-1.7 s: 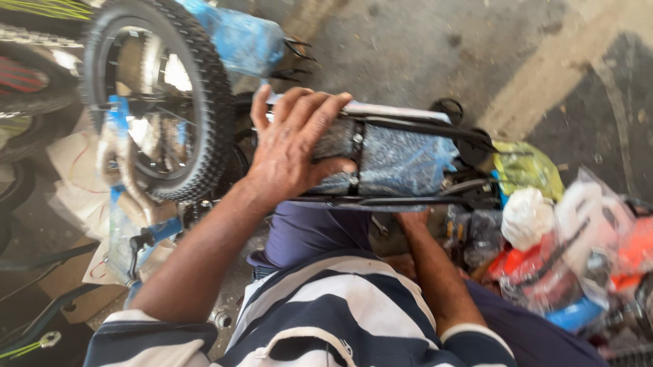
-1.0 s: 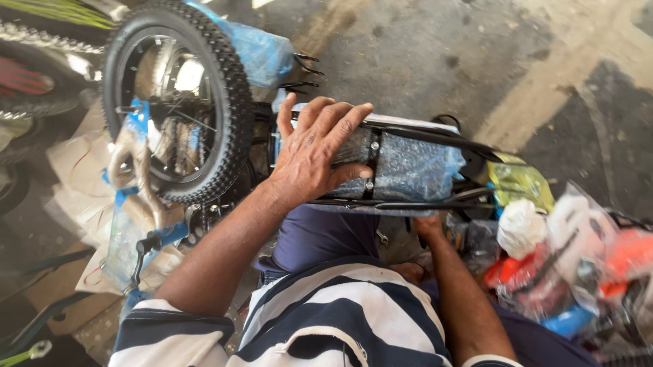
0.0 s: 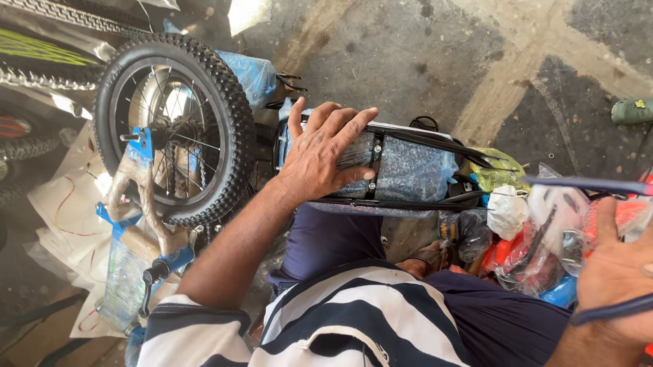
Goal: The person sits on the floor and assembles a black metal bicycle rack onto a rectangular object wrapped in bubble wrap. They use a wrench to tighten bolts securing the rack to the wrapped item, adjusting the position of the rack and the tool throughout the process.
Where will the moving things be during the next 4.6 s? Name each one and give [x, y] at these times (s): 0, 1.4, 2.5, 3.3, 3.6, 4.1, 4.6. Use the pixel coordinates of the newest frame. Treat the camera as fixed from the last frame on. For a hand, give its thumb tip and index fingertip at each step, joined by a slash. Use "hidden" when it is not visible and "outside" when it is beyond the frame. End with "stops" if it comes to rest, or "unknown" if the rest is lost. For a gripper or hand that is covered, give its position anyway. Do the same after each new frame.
black metal bicycle rack with bubble-wrapped seat pad: [377, 168] [377, 171] [389, 175] [379, 178] stops
red pliers-like tool with dark handles: [622, 194] [443, 177] [452, 196] hidden hidden hidden hidden
left hand: [374, 181]/[372, 109] [372, 191]/[383, 113] [361, 147]/[364, 126] [374, 164]/[376, 142] stops
right hand: outside [446, 200]/[457, 193] [438, 210]/[437, 209] [397, 173]/[403, 159] [391, 174]/[407, 166] [394, 168]/[407, 167] [397, 171]/[405, 164]

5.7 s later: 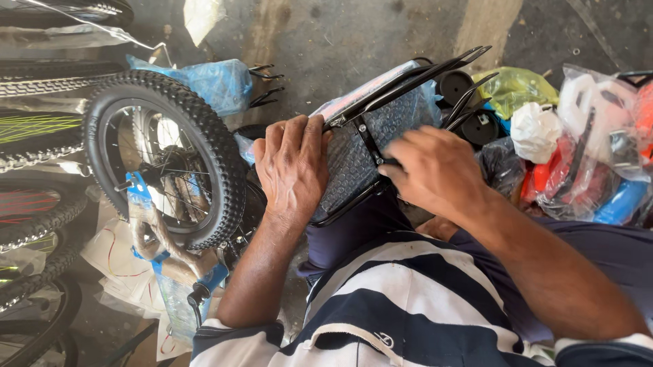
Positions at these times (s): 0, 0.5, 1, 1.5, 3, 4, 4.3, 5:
black metal bicycle rack with bubble-wrapped seat pad: [365, 146] [361, 149] [366, 143] [362, 147] [360, 162] [363, 153] [363, 157] [361, 160]
silver open-ended wrench: [406, 205] [406, 205] [406, 205] hidden [438, 38] [421, 168] [377, 174] hidden
left hand: [328, 138]/[316, 115] [329, 138]/[315, 120] [322, 136]/[310, 119] [330, 133]/[317, 110] [330, 200]/[367, 144] [339, 150]/[346, 108] [343, 150]/[354, 114] [345, 148]/[352, 114]
right hand: [385, 172]/[397, 158] [387, 165]/[389, 159] [459, 131]/[467, 125] [397, 197]/[397, 199] [450, 55]/[416, 72] [440, 161]/[424, 154] [405, 166]/[390, 162] [396, 178]/[393, 171]

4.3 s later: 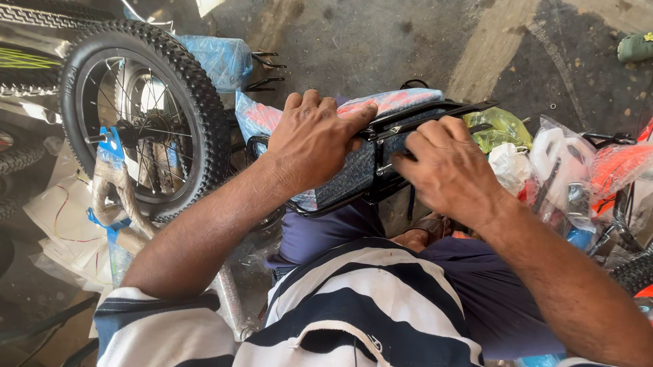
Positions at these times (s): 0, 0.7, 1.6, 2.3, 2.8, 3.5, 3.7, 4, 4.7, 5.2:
black metal bicycle rack with bubble-wrapped seat pad: [373, 151] [370, 153] [378, 153] [380, 154] [377, 157] [384, 158] [380, 156] [379, 157] [384, 157] [386, 155]
silver open-ended wrench: [390, 167] hidden [405, 181] [402, 174] hidden hidden hidden hidden [423, 181] [417, 176]
left hand: [355, 139]/[373, 106] [357, 138]/[371, 105] [363, 135]/[376, 105] [367, 137]/[378, 109] [366, 139]/[378, 110] [371, 140]/[385, 107] [370, 139]/[385, 108] [372, 141]/[385, 110] [372, 138]/[383, 106] [376, 137]/[387, 104]
right hand: [412, 168]/[398, 161] [401, 177]/[399, 170] [413, 183]/[417, 176] [417, 174]/[418, 170] [397, 178]/[403, 176] [422, 168]/[421, 171] [403, 175]/[403, 168] [405, 164]/[410, 171] [442, 194]/[431, 171] [420, 167]/[421, 166]

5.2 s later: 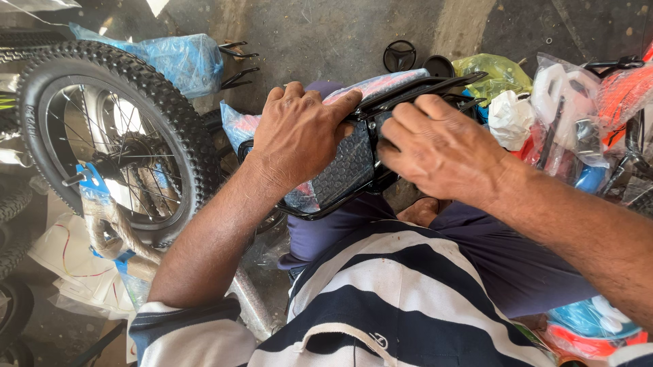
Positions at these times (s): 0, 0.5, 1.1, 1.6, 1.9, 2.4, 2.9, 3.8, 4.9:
left hand: [351, 127]/[356, 89] [353, 129]/[357, 94] [353, 127]/[358, 93] [353, 131]/[356, 98] [354, 133]/[359, 99] [352, 132]/[358, 102] stops
right hand: [402, 149]/[404, 148] [425, 145]/[415, 143] [419, 155]/[417, 150] [419, 170]/[406, 159] [410, 163]/[405, 158] [413, 155]/[410, 149] [389, 182]/[400, 179] [390, 168]/[394, 164] [402, 167]/[405, 164]

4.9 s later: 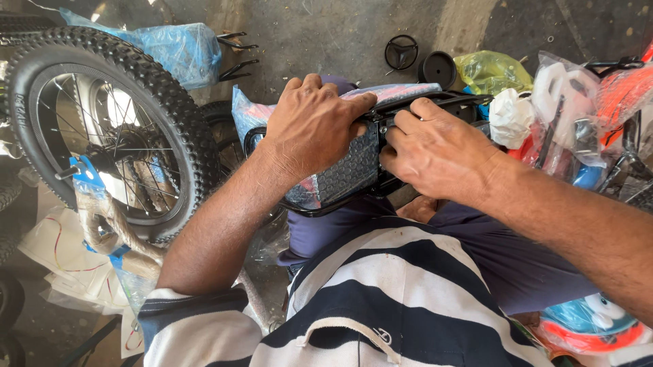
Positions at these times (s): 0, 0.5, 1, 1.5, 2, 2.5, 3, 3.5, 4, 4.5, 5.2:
silver open-ended wrench: hidden hidden hidden hidden hidden hidden [388, 165] [391, 166] [402, 137] [409, 147] [379, 144]
right hand: [408, 163]/[410, 159] [408, 161]/[406, 158] [411, 162]/[409, 159] [412, 165]/[407, 162] [406, 166]/[409, 164] [407, 165]/[409, 164] [403, 167]/[408, 162] [402, 169]/[408, 165] [411, 137]/[413, 130] [411, 152]/[410, 152] [378, 139]/[390, 137]

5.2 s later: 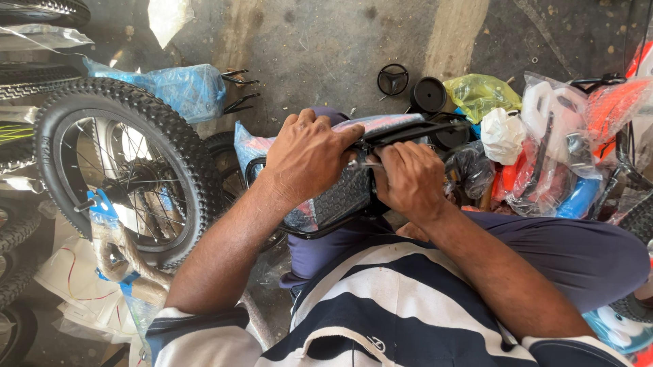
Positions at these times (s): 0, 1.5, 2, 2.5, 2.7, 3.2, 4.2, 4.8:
black metal bicycle rack with bubble-wrapped seat pad: [363, 175] [367, 175] [367, 177] [365, 175] [365, 177] [363, 174] [365, 174] [350, 172]
silver open-ended wrench: [372, 164] [395, 157] [400, 162] [382, 191] [386, 196] [383, 190] [443, 152] [402, 201]
left hand: [353, 152]/[358, 129] [356, 156]/[358, 130] [354, 158]/[359, 132] [355, 156]/[359, 130] [355, 156]/[358, 130] [355, 155]/[358, 130] [347, 166]/[334, 138] [322, 154]/[298, 131]
right hand: [371, 159]/[383, 157] [404, 155]/[404, 156] [410, 166]/[408, 167] [384, 189]/[376, 198] [385, 194]/[381, 204] [383, 185]/[375, 194] [441, 164]/[440, 157] [397, 208]/[406, 192]

